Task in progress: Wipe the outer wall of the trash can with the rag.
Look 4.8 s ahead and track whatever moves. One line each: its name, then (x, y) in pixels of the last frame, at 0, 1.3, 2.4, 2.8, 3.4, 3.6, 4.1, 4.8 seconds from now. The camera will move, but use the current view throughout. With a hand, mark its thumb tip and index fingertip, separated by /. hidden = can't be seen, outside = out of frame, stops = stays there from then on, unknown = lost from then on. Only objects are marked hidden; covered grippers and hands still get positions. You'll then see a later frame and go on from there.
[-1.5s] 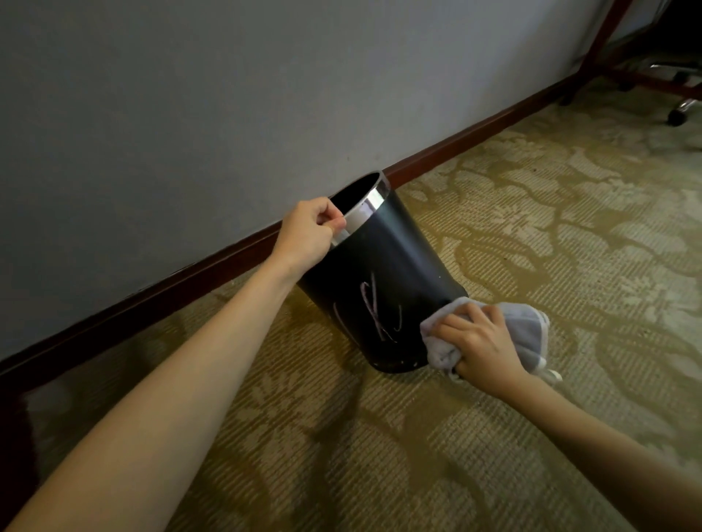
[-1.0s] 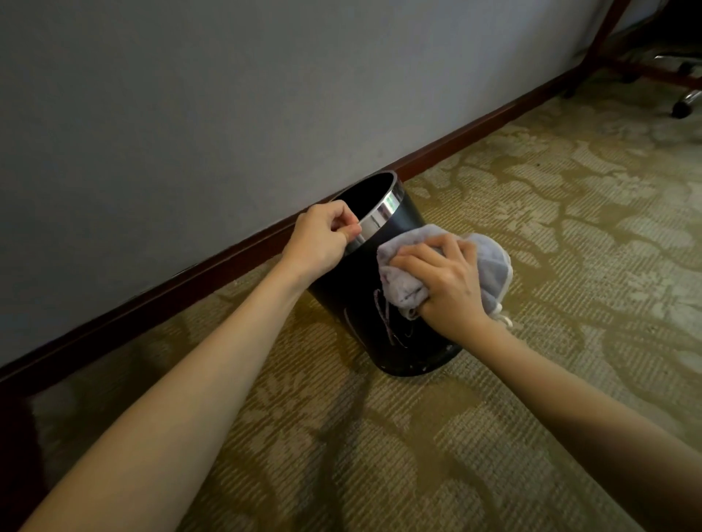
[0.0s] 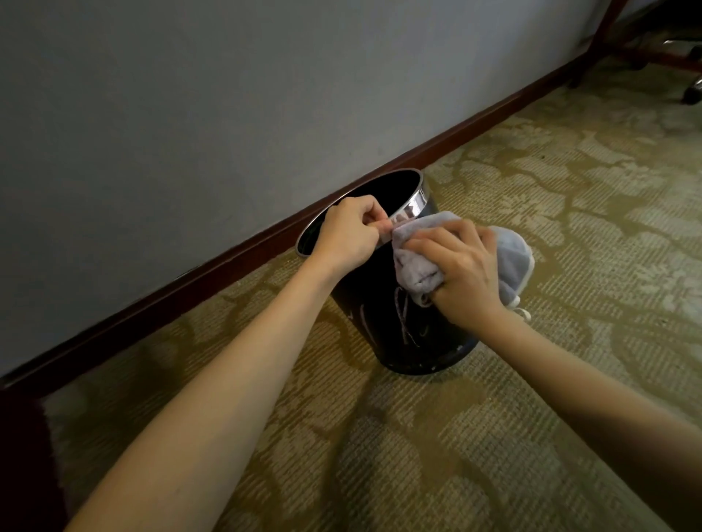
black trash can with silver rim: (391, 272) (388, 269) (351, 277) (360, 271) (355, 279) (358, 281) (369, 285) (369, 289)
gray rag with white trim: (463, 260) (466, 337) (459, 306) (441, 349) (458, 308) (460, 304) (410, 255) (415, 252)
left hand: (388, 223)/(388, 228) (364, 214)/(367, 219) (279, 235)/(282, 243) (296, 231)/(299, 240) (284, 236)/(290, 245) (289, 238)/(296, 247) (298, 240)/(305, 249) (296, 247)/(303, 257)
right hand: (419, 261)/(405, 242) (431, 374)/(414, 362) (438, 301)/(413, 280) (406, 399)/(386, 380) (434, 318)/(415, 290) (445, 303)/(426, 283) (399, 233)/(386, 224) (404, 223)/(388, 212)

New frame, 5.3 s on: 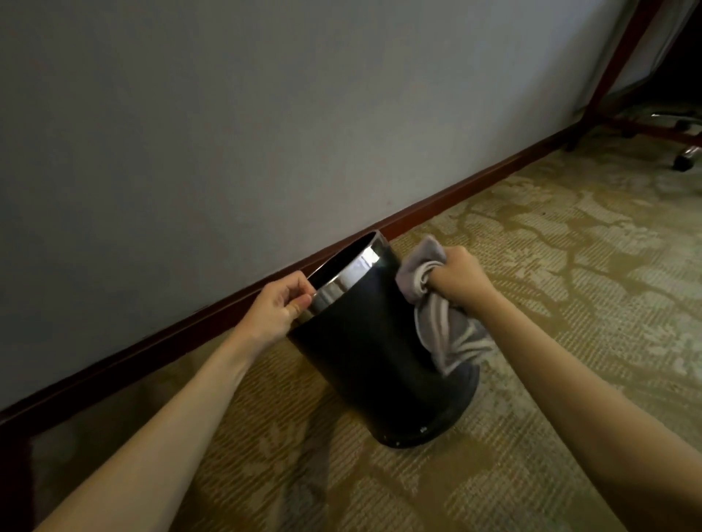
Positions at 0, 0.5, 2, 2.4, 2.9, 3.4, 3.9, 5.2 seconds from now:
black trash can with silver rim: (381, 341) (388, 343) (362, 363) (363, 349) (359, 329) (362, 339) (368, 339) (377, 338)
gray rag with white trim: (441, 306) (474, 332) (422, 348) (442, 377) (460, 388) (470, 394) (444, 336) (435, 315)
left hand: (310, 295)/(317, 304) (324, 295)/(329, 306) (339, 254)/(335, 254) (358, 237)/(353, 234) (296, 239)/(310, 256) (296, 269)/(308, 274) (306, 270)/(315, 271) (324, 268)/(326, 259)
right hand: (433, 274)/(425, 276) (466, 301)/(459, 303) (408, 321)/(394, 310) (428, 373)/(410, 343) (445, 381)/(430, 353) (455, 384)/(440, 363) (413, 346)/(396, 319) (404, 332)/(386, 316)

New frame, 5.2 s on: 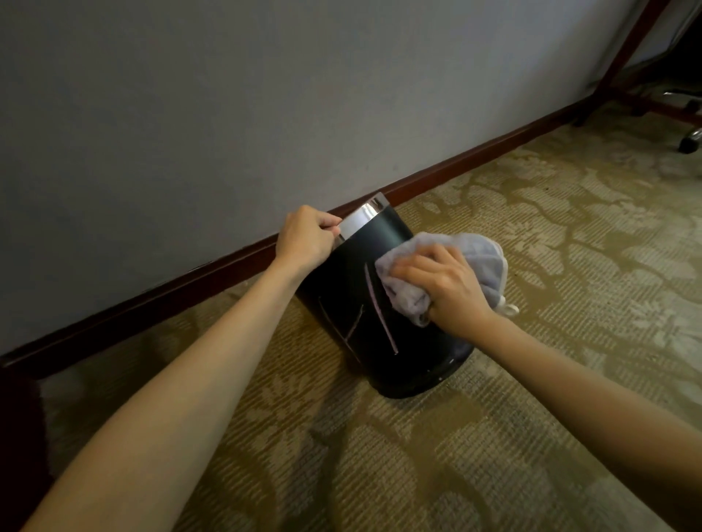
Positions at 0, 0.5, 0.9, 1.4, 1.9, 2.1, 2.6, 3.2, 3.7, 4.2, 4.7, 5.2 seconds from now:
black trash can with silver rim: (383, 297) (393, 296) (396, 298) (407, 298) (404, 294) (404, 296) (400, 294) (407, 294) (419, 298) (424, 301) (437, 299) (437, 296)
gray rag with white trim: (443, 275) (470, 290) (492, 333) (469, 273) (486, 323) (465, 296) (473, 334) (475, 337) (492, 371) (503, 334) (520, 332) (522, 326)
left hand: (334, 226)/(336, 218) (356, 223)/(362, 215) (366, 223)/(369, 212) (391, 222)/(395, 219) (389, 217)/(396, 215) (396, 220)/(399, 219) (386, 218)/(390, 223) (407, 228)/(405, 243) (429, 234)/(422, 254) (437, 219)/(431, 232) (384, 262)/(398, 260) (362, 263)/(380, 253)
right hand: (411, 291)/(395, 275) (430, 303)/(416, 293) (448, 356)/(434, 343) (428, 289)/(414, 274) (442, 349)/(431, 345) (418, 318)/(404, 302) (429, 358)/(419, 353) (426, 364)/(410, 347) (448, 409)/(434, 397) (499, 321)/(483, 297) (519, 321)/(504, 295) (519, 312)/(505, 289)

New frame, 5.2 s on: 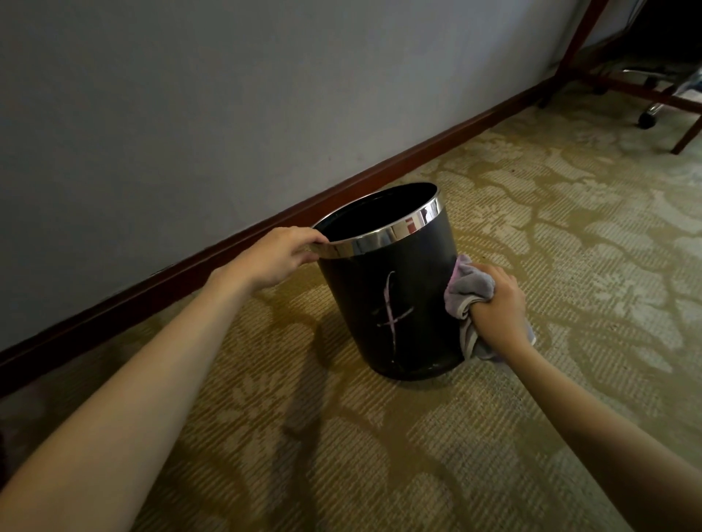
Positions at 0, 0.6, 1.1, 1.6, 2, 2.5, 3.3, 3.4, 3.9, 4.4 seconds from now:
black trash can with silver rim: (393, 283) (386, 296) (340, 295) (330, 291) (336, 296) (332, 294) (334, 295) (332, 295) (318, 291) (328, 291)
gray rag with white trim: (478, 307) (474, 308) (411, 285) (428, 329) (392, 240) (423, 295) (396, 266) (390, 271) (431, 332) (448, 336)
left hand: (316, 255)/(334, 245) (335, 246)/(344, 255) (279, 229)/(284, 237) (262, 228)/(268, 234) (278, 227)/(291, 234) (266, 231)/(272, 237) (275, 232)/(278, 237) (272, 232)/(277, 239) (251, 235)/(254, 240) (270, 232)/(272, 239)
right hand: (475, 293)/(461, 272) (473, 292)/(457, 274) (410, 270)/(390, 256) (421, 313)/(402, 308) (383, 231)/(361, 215) (402, 299)/(373, 285) (371, 281)/(345, 252) (367, 291)/(340, 261) (396, 355)/(385, 355) (399, 353)/(403, 362)

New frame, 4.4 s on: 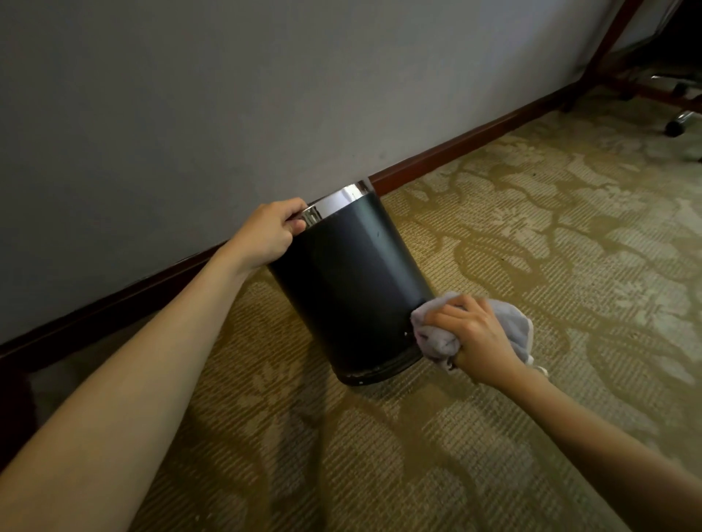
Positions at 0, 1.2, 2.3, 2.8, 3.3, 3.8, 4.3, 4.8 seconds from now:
black trash can with silver rim: (355, 282) (371, 289) (371, 295) (375, 293) (362, 286) (362, 289) (361, 288) (376, 282)
gray rag with white trim: (474, 330) (431, 280) (417, 290) (418, 255) (426, 321) (435, 334) (440, 294) (467, 316)
left hand: (301, 222)/(304, 229) (332, 227)/(342, 233) (334, 227)/(342, 232) (332, 226)/(335, 233) (317, 222)/(331, 230) (316, 226)/(323, 235) (307, 228)/(322, 235) (346, 207)/(350, 214)
right hand: (423, 345)/(427, 354) (429, 262)/(421, 244) (369, 293)/(363, 276) (386, 263)/(373, 236) (387, 349)/(373, 343) (393, 354)/(379, 340) (434, 278)/(424, 264) (458, 292)/(452, 286)

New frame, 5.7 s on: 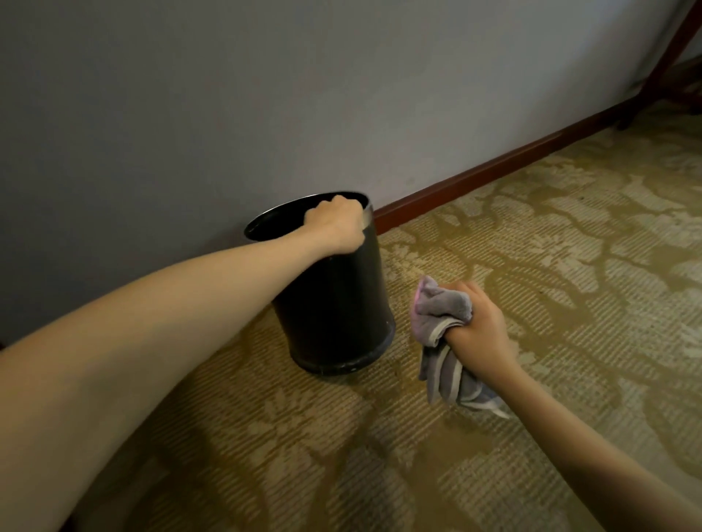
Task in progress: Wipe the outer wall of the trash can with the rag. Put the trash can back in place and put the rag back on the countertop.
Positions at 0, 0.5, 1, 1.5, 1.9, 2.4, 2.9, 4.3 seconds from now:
black trash can with silver rim: (328, 285) (340, 299) stops
gray rag with white trim: (448, 340) (460, 393) (396, 374) (362, 367) (387, 373) (357, 372) (361, 390) (320, 402)
left hand: (351, 228)/(348, 224) (403, 298)/(397, 290) (238, 271)/(248, 266) (234, 298)/(247, 295) (242, 304)/(256, 305) (229, 314)/(243, 316) (204, 328)/(216, 325) (173, 324)/(188, 320)
right hand: (441, 317)/(432, 306) (453, 366)/(440, 355) (396, 347)/(403, 326) (341, 368)/(336, 341) (359, 388)/(341, 360) (338, 386)/(325, 348) (338, 385)/(330, 363) (331, 380)/(340, 372)

